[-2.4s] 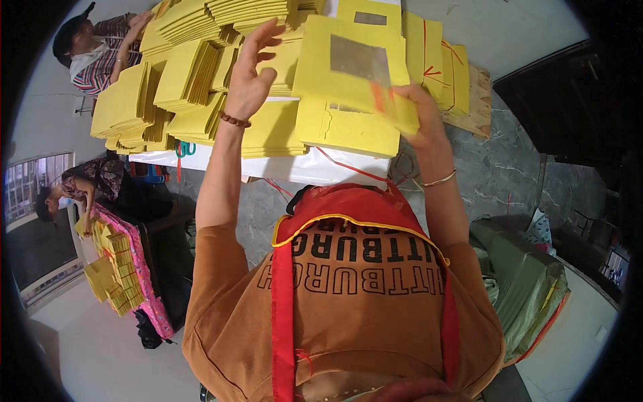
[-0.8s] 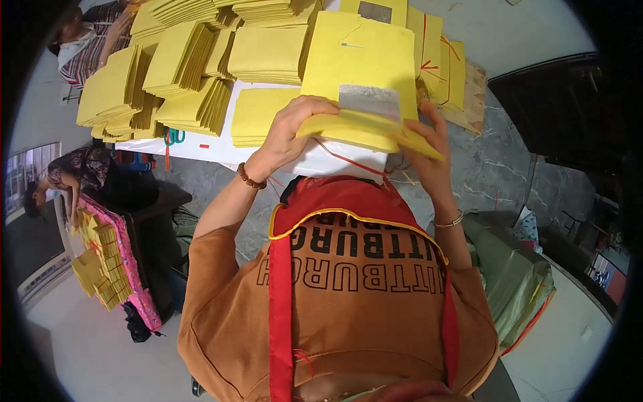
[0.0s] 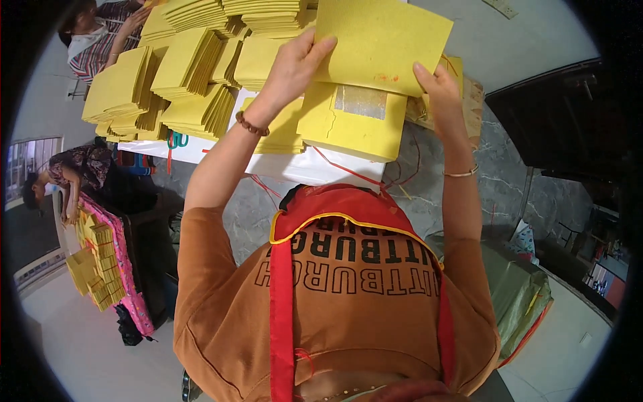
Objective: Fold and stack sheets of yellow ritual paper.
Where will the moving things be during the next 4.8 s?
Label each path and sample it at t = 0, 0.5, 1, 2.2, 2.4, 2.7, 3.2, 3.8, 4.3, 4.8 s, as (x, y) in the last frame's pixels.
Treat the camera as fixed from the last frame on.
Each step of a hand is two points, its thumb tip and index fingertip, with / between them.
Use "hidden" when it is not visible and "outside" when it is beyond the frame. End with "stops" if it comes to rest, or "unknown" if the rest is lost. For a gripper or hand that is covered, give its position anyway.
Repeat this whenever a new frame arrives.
yellow foil paper sheet with red stamps: (380, 45) outside (368, 14) (373, 99) (378, 88) (376, 70) (376, 67) (384, 69) (378, 73) (373, 84)
left hand: (331, 40)/(331, 40) outside outside/(321, 5) (328, 110)/(322, 108) (329, 103)/(319, 105) (329, 86)/(314, 96) (331, 85)/(323, 88) (375, 126)/(384, 86) (372, 128)/(381, 88) (380, 117)/(392, 88)
right hand: (416, 63)/(408, 59) (414, 19)/(414, 5) (412, 31)/(409, 16) (395, 134)/(398, 121) (395, 129)/(399, 116) (400, 107)/(411, 90) (397, 106)/(405, 90) (395, 109)/(404, 94) (399, 116)/(413, 109) (411, 104)/(420, 96)

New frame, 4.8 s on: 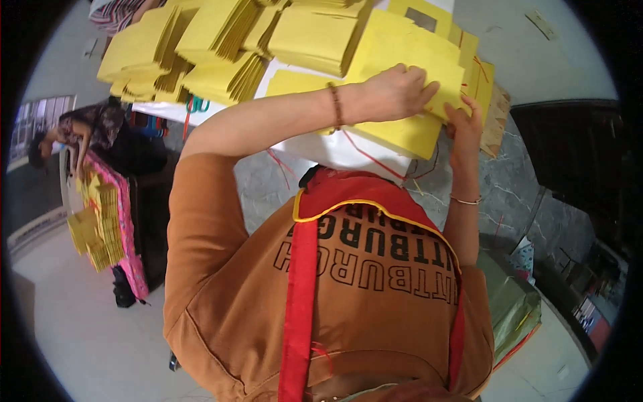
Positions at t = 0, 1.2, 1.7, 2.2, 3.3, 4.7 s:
yellow foil paper sheet with red stamps: (427, 80) (306, 96) (301, 93) stops
torn yellow foil paper sheet: (397, 131) (397, 131) (397, 131) (399, 80) (416, 98) (403, 135)
left hand: (417, 112)/(433, 85) (306, 125)/(311, 97) (364, 119)/(361, 66) (332, 79)/(337, 49) (399, 76)/(404, 46) (414, 114)/(412, 108)
right hand: (450, 104)/(458, 98) (440, 122)/(443, 110) (433, 124)/(440, 112) (431, 125)/(439, 111) (452, 95)/(430, 76) (406, 128)/(390, 120)

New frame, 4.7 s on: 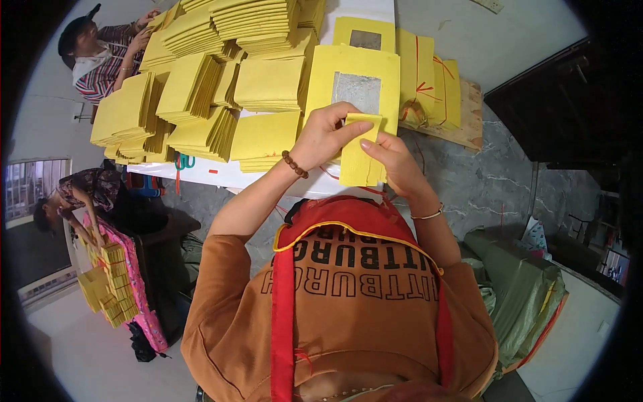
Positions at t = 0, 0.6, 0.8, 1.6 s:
torn yellow foil paper sheet: (362, 151) (383, 149) (384, 165) (375, 192)
left hand: (366, 129)/(366, 124) (377, 149)/(382, 135) (371, 165)/(377, 157) (364, 194)/(366, 189)
right hand: (363, 144)/(349, 141) (394, 141)/(389, 120) (385, 167)/(379, 141) (374, 192)/(372, 186)

